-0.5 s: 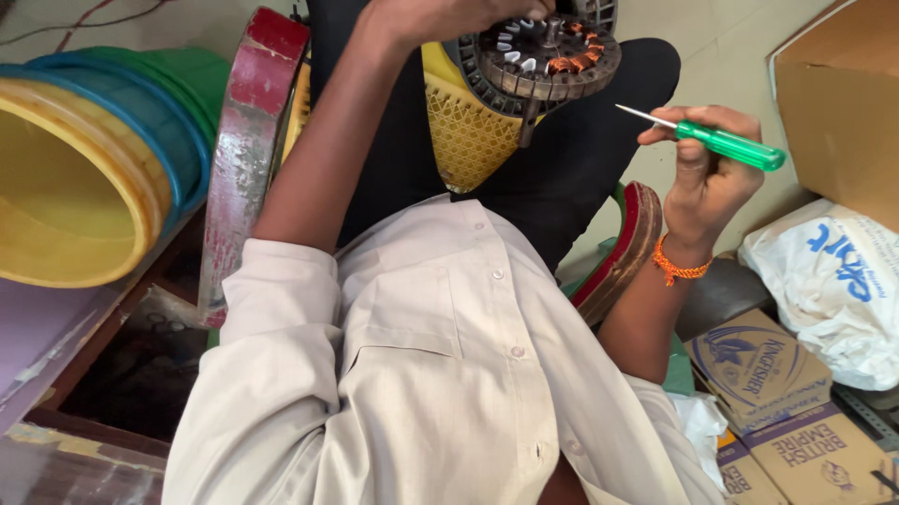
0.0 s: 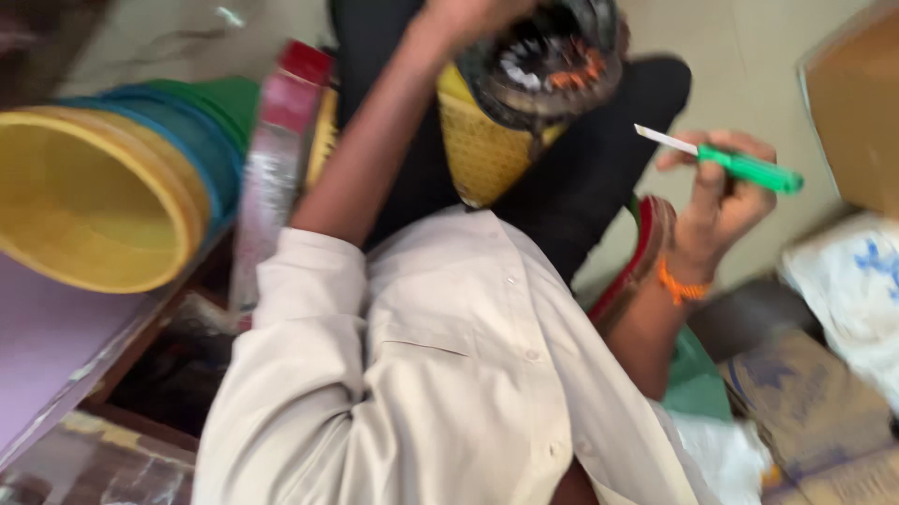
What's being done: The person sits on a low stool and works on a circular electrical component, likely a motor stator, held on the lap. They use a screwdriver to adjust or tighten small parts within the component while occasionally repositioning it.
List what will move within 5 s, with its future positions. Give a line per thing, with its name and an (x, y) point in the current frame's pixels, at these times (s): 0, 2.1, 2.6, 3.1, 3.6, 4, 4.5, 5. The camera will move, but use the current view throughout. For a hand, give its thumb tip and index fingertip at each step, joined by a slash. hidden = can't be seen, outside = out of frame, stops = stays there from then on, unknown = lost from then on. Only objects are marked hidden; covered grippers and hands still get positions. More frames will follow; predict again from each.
round motor stator with copper windings: (545, 67) (544, 85) (549, 73) (550, 69) (548, 74) (548, 76) (556, 67) (556, 70)
left hand: (558, 11)/(579, 4) outside (552, 128)/(556, 14) (554, 113)/(522, 60) (547, 93)/(546, 64) (552, 66)/(534, 24) (554, 80)/(553, 42) (553, 85)/(551, 68)
right hand: (709, 165)/(712, 146) (562, 84)/(564, 77) (575, 40)/(586, 53) (573, 35)/(586, 50) (601, 15)/(605, 38) outside/(611, 24) (669, 73)/(663, 89) (650, 92)/(633, 112)

